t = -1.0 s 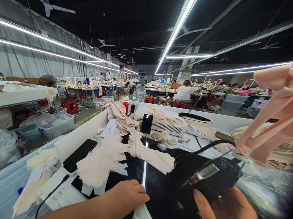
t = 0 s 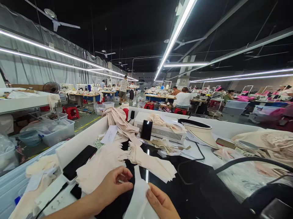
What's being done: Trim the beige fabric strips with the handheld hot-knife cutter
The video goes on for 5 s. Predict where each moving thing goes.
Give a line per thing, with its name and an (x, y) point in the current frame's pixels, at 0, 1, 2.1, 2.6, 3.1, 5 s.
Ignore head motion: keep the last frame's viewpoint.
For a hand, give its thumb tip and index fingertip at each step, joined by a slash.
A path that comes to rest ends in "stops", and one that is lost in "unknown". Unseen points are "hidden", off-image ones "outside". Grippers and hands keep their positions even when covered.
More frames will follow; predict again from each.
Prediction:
beige fabric piece: (141, 200) (151, 167) (150, 162) (152, 164) stops
beige fabric piece: hidden hidden hidden (102, 170) (104, 174) outside
left hand: (136, 188)/(132, 182) (139, 146)/(136, 149) (131, 145)/(129, 146) (108, 155)/(107, 150) (112, 160)/(113, 163) (136, 200)/(137, 206)
right hand: (145, 188)/(140, 197) (151, 165)/(150, 166) (156, 167)/(150, 164) (146, 181)/(142, 177) (137, 185)/(133, 173) unknown

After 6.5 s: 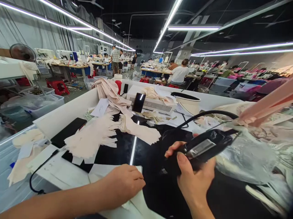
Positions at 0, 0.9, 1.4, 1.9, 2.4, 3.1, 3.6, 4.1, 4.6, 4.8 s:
black handheld hot-knife cutter: (199, 150) (179, 145) (177, 145) (175, 146) (173, 146) (173, 144) (174, 143) (175, 144) (176, 144) (173, 144)
beige fabric piece: (124, 189) (124, 193) (122, 194) (111, 180) (109, 178) (120, 191) (120, 192) stops
left hand: (137, 185)/(141, 189) (138, 183)/(141, 181) (138, 184)/(141, 182) (141, 182)/(139, 182) (139, 179)/(141, 178) (137, 182)/(140, 178) stops
right hand: (175, 148)/(189, 138) (162, 143)/(173, 132) (163, 142)/(171, 131) (161, 143)/(165, 136) (159, 144)/(164, 137) (159, 144)/(164, 135) (158, 144)/(164, 135) (159, 143)/(165, 135) (157, 144)/(165, 135) (156, 144)/(163, 136)

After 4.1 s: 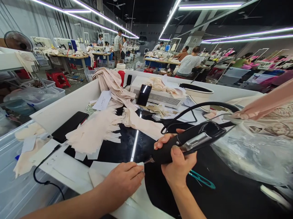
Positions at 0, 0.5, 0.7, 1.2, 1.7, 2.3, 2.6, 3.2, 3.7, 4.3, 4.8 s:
black handheld hot-knife cutter: (188, 141) (189, 142) (186, 141) (185, 142) (179, 142) (183, 143) (210, 159) (221, 177) (218, 176) (221, 184) (220, 189)
beige fabric piece: (125, 186) (125, 186) (125, 186) (123, 186) (121, 184) (119, 182) (123, 170) (115, 165) stops
left hand: (142, 177)/(144, 173) (142, 177)/(145, 173) (141, 177)/(145, 173) (138, 179)/(143, 174) (137, 178)/(143, 175) (135, 174)/(140, 170) (127, 164)/(132, 159) (142, 193)/(144, 188) (143, 194)/(145, 188) (143, 193)/(144, 188) (137, 187)/(139, 185)
right hand: (170, 141)/(177, 131) (168, 142)/(177, 132) (166, 141)/(175, 133) (164, 142)/(174, 134) (160, 142)/(169, 133) (163, 143)/(172, 135) (184, 156)/(189, 144) (191, 176)/(193, 156) (185, 172)/(190, 156) (187, 181)/(192, 162) (198, 186)/(201, 163)

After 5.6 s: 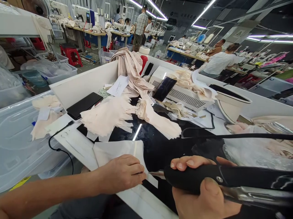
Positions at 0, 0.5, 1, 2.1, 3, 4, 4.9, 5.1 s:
black handheld hot-knife cutter: (233, 184) (240, 192) (237, 199) (270, 190) (216, 162) (207, 165) (234, 177) (228, 169)
beige fabric piece: (122, 152) (122, 152) (121, 152) (136, 156) (125, 165) (123, 167) (135, 156) (135, 155)
left hand: (143, 176)/(144, 176) (142, 175)/(144, 176) (141, 175)/(144, 175) (129, 163)/(135, 164) (135, 167)/(150, 162) (134, 168)/(153, 160) (133, 164)/(135, 163) (131, 164)/(137, 164)
right hand: (205, 168)/(218, 158) (210, 173)/(226, 163) (208, 180)/(221, 168) (216, 168)/(237, 164) (192, 156)/(199, 155) (184, 160)/(188, 155) (192, 168)/(206, 164) (187, 161)/(202, 159)

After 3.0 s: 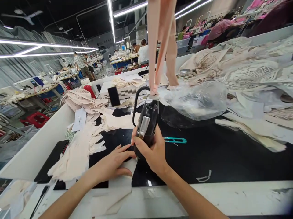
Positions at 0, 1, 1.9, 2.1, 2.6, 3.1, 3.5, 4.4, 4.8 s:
black handheld hot-knife cutter: (146, 128) (142, 134) (146, 131) (143, 129) (150, 133) (163, 135) (160, 139) (137, 121) (137, 122)
beige fabric piece: (121, 182) (120, 186) (123, 166) (124, 165) (126, 172) (129, 174) stops
left hand: (131, 176)/(138, 159) (131, 177)/(139, 156) (126, 175)/(128, 172) (124, 177)/(130, 172) (121, 162)/(130, 157) (125, 160)/(130, 158) (125, 161)/(130, 159) (124, 164)/(130, 160) (124, 165)/(130, 160)
right hand: (132, 136)/(138, 130) (129, 142)/(132, 136) (127, 145)/(137, 135) (124, 143)/(135, 133) (133, 142)/(139, 131) (143, 144)/(147, 131) (145, 144)/(150, 131) (124, 127)/(130, 119) (123, 128)/(130, 120)

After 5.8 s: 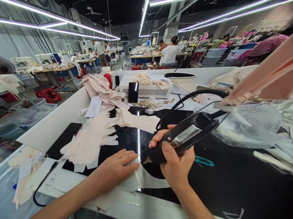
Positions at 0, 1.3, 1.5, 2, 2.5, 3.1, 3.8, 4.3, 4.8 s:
black handheld hot-knife cutter: (183, 137) (179, 143) (190, 146) (216, 164) (208, 157) (193, 152) (182, 147) (228, 121) (228, 121)
beige fabric piece: (137, 179) (135, 178) (136, 177) (128, 169) (127, 170) (127, 169) (127, 169) (148, 170) (136, 150)
left hand: (133, 169)/(139, 166) (134, 175)/(143, 174) (136, 175)/(142, 174) (147, 184)/(151, 183) (146, 187)/(152, 184) (146, 188)/(153, 184) (146, 186)/(152, 184) (145, 162)/(142, 165) (139, 129)/(142, 127)
right hand: (159, 137)/(168, 130) (159, 145)/(168, 137) (168, 148)/(176, 137) (189, 167)/(195, 149) (181, 160)/(187, 145) (171, 155)/(178, 143) (165, 151)/(173, 140) unknown

